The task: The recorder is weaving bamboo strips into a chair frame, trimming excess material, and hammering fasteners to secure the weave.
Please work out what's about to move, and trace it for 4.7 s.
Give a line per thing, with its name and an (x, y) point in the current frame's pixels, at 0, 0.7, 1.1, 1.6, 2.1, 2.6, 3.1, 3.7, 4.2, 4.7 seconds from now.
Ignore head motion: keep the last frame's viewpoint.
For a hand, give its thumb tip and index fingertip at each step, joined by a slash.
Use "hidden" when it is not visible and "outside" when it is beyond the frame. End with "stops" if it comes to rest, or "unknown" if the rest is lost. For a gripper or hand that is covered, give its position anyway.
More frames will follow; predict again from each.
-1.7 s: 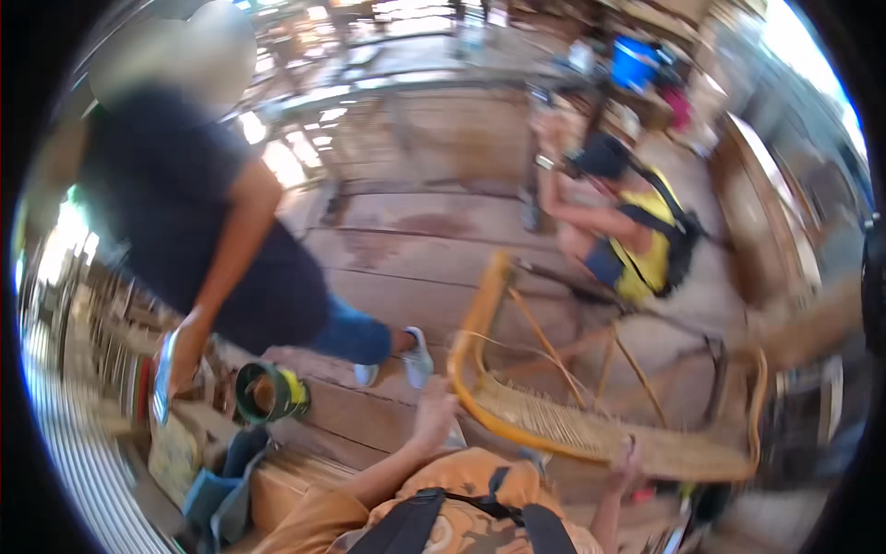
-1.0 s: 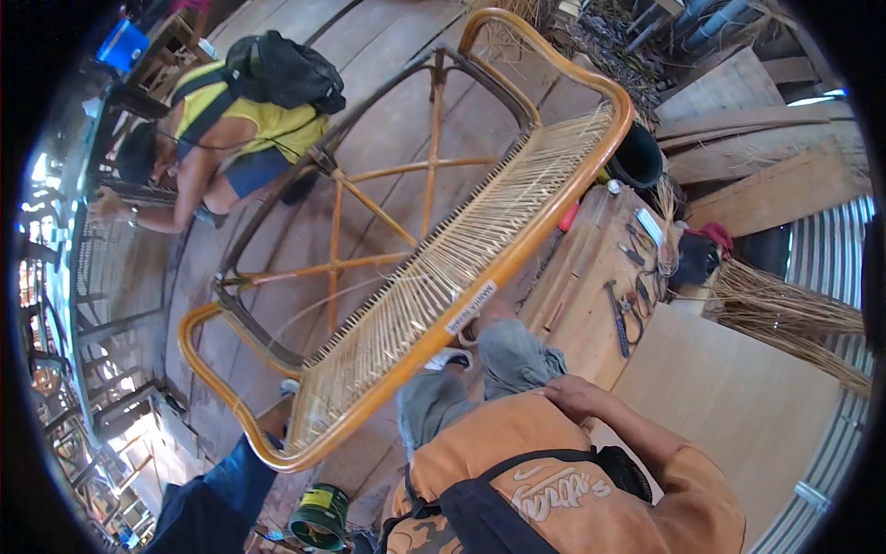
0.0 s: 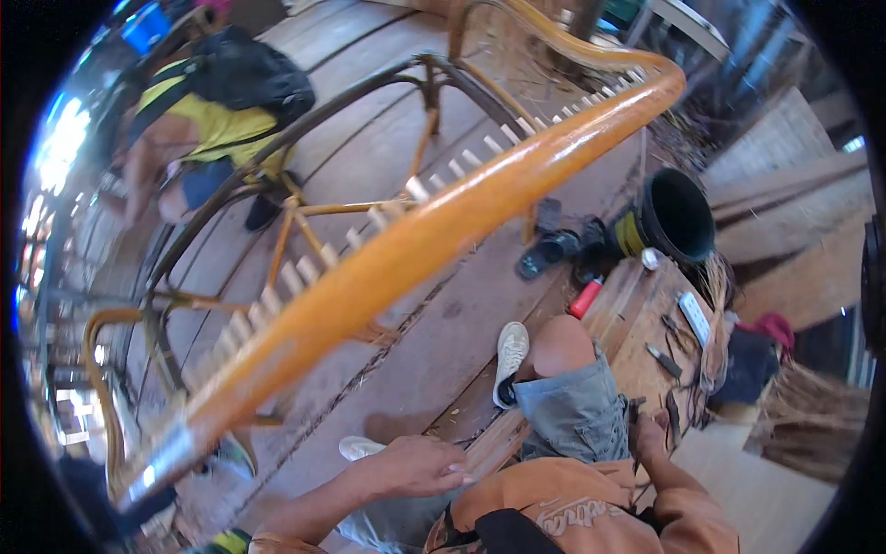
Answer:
rattan bench frame with partly woven backrest: (374, 249) (289, 299) (354, 351) (384, 389) (399, 382) (394, 367) (392, 384) (390, 380) (394, 367) (388, 355)
left hand: (470, 484)/(456, 470) (187, 461)/(144, 459) outside outside outside outside outside (442, 470)/(425, 455) (433, 476)/(413, 463) (428, 470)/(410, 456)
right hand: (633, 423)/(636, 426) (706, 90)/(701, 79) (736, 153)/(708, 141) (757, 254)/(745, 226) (738, 255)/(728, 227) (708, 263)/(711, 247) (702, 311)/(696, 303) (657, 414)/(657, 410) (680, 396)/(681, 390) (609, 451)/(608, 449)

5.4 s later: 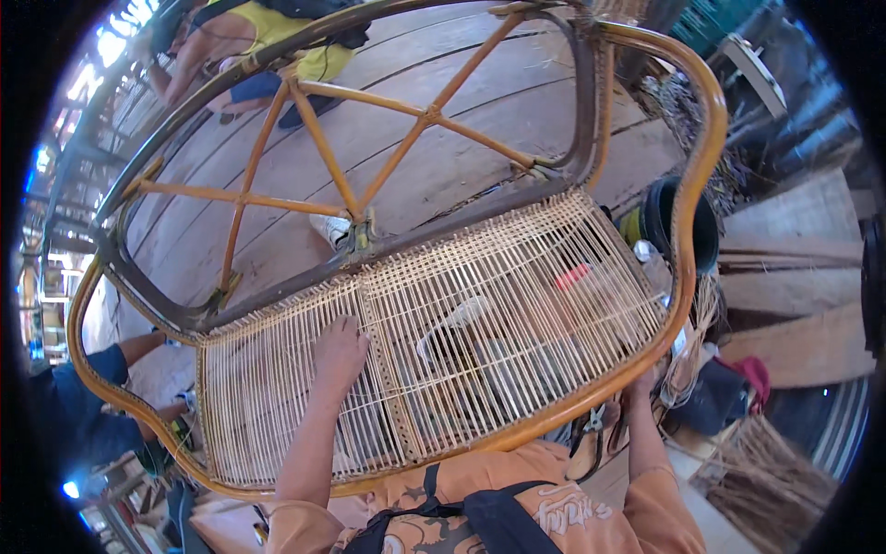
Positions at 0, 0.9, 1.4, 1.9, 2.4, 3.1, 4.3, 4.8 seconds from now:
knife with black handle: hidden (703, 291) (731, 296) (589, 227) (582, 234) (550, 177) (586, 185) (585, 186)
long thin bamboo weaving strip: (371, 319) (384, 323) (387, 329) (385, 332) (370, 338) (364, 340) (383, 315) (385, 312)
left hand: (363, 333)/(352, 321) (375, 325)/(364, 327) (384, 327)/(367, 334) (377, 324)/(364, 334) (368, 323)/(353, 336) (368, 316)/(352, 329) (552, 240)/(551, 238) (563, 234)/(563, 232)
right hand: (645, 356)/(641, 346) (703, 287)/(704, 285) (720, 287)/(718, 289) (620, 248)/(616, 239) (607, 244)/(617, 246) (579, 196)/(583, 192) (596, 217)/(599, 218) (597, 221)/(603, 217)

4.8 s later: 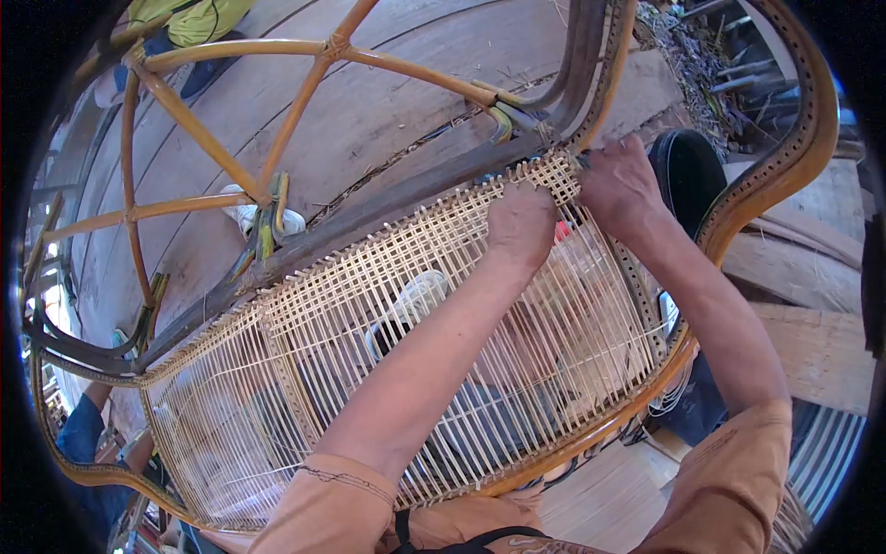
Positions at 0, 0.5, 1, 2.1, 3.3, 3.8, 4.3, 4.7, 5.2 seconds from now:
knife with black handle: (581, 162) (582, 159) (622, 249) (584, 181) (620, 217) (612, 207) (559, 186) (545, 288) (509, 437)
left hand: (536, 211)/(536, 207) (538, 211)/(537, 206) (583, 364)/(579, 309) unknown
right hand: (589, 198)/(598, 191) (594, 196)/(606, 186) (645, 256)/(644, 241) (593, 184)/(606, 182) (625, 224)/(631, 217) (618, 208)/(626, 206) (575, 194)/(587, 183) (579, 202)/(585, 192) (517, 471)/(524, 433)

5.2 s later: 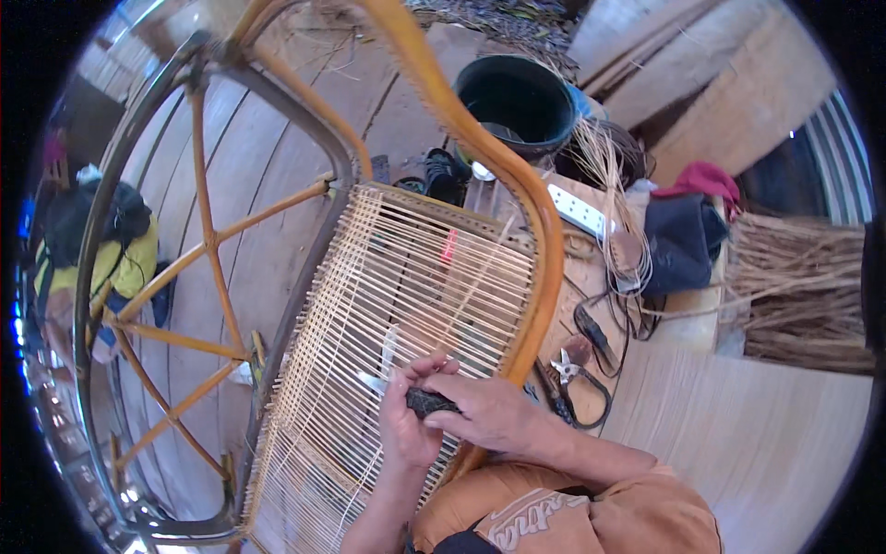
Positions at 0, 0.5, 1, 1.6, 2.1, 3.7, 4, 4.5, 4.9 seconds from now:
knife with black handle: (413, 397) (397, 457) (427, 489) (320, 457) (316, 443) (312, 430) stops
left hand: (385, 368)/(422, 358) (380, 429)/(401, 437) (428, 445)/(435, 452) (324, 451)/(339, 461) (312, 431)/(326, 441) (312, 425)/(331, 436) stops
right hand: (431, 420)/(425, 389) (594, 335)/(598, 329) (584, 318)/(584, 309) (315, 289)/(311, 287) (334, 285)/(332, 280) (282, 389)/(280, 385) stops

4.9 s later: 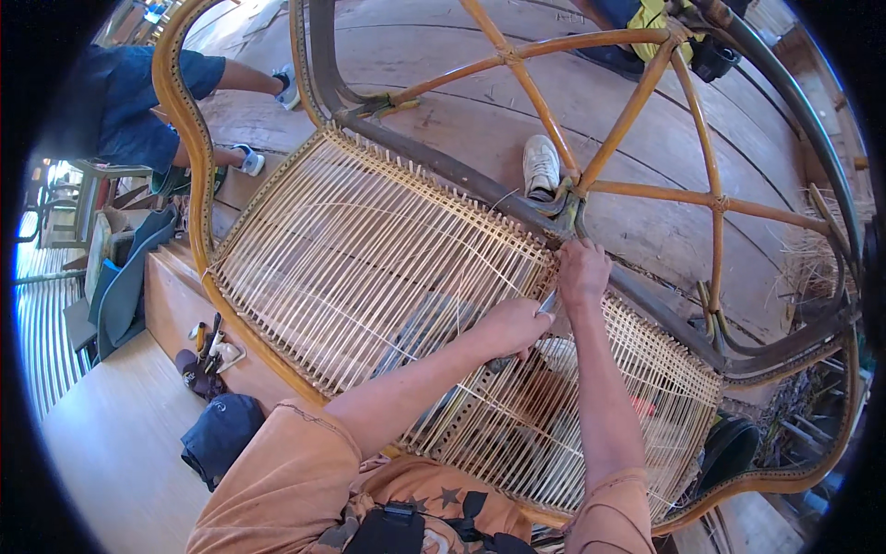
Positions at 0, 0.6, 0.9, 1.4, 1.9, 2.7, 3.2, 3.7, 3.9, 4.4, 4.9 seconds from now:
knife with black handle: (540, 310) (537, 306) (537, 306) (539, 307) (536, 310) (518, 311) (519, 307) (516, 309) (515, 307) (565, 325) (636, 431)
left hand: (551, 319)/(532, 332) (548, 313)/(536, 333) (548, 313)/(537, 333) (551, 313)/(537, 332) (542, 317)/(536, 333) (535, 310)/(524, 322) (533, 306)/(524, 321) (534, 308)/(523, 323) (526, 316)/(517, 330) (577, 329)/(564, 354) (580, 361)/(575, 339)
right hand: (563, 254)/(565, 251) (564, 257)/(566, 256) (564, 256)/(565, 253) (566, 261)/(565, 256) (612, 215)/(607, 216) (717, 408)/(715, 410) (716, 406)/(715, 404) (712, 406)/(710, 407) (702, 415)/(703, 413) (692, 406)/(693, 397) (640, 451)/(621, 448)

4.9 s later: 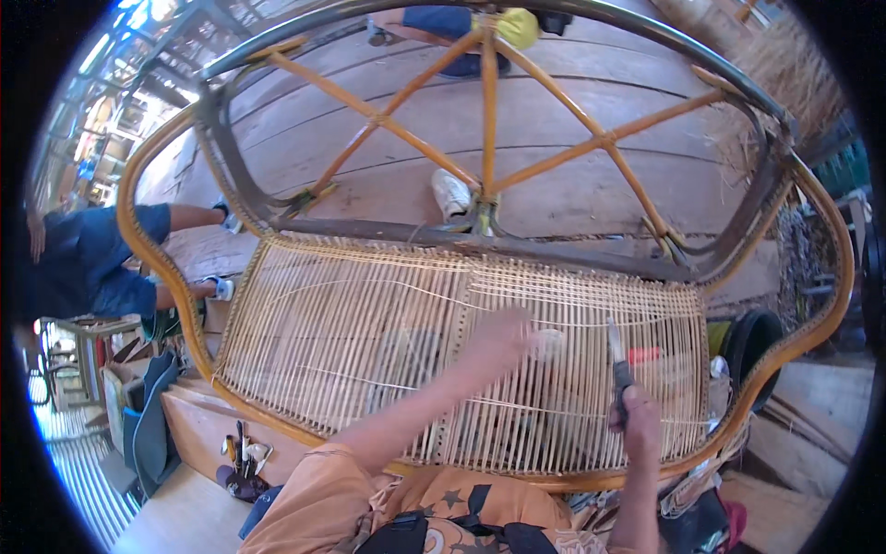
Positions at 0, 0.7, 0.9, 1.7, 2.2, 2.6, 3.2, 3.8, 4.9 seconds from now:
knife with black handle: (620, 371) (686, 343) (672, 360) (613, 319) (564, 331) (544, 304) (676, 299) (693, 280) (692, 289)
long thin bamboo weaving strip: (471, 306) (470, 312) (466, 310) (471, 303) (472, 300) (474, 302) (486, 288) (476, 296) (478, 298)
left hand: (530, 334)/(521, 319) (470, 312)/(451, 309) (467, 310)/(449, 309) (470, 300)/(451, 308) (471, 300)/(454, 307) (472, 300)/(457, 305) (491, 291)/(476, 286) (624, 320)/(624, 309) (636, 316)/(633, 311)
right hand: (632, 386)/(615, 393) (698, 351)/(697, 353) (685, 354)/(689, 359) (618, 312)/(631, 320) (575, 313)/(585, 317) (565, 302)/(573, 304) (683, 306)/(688, 310) (702, 291)/(708, 283) (688, 270)/(688, 279)

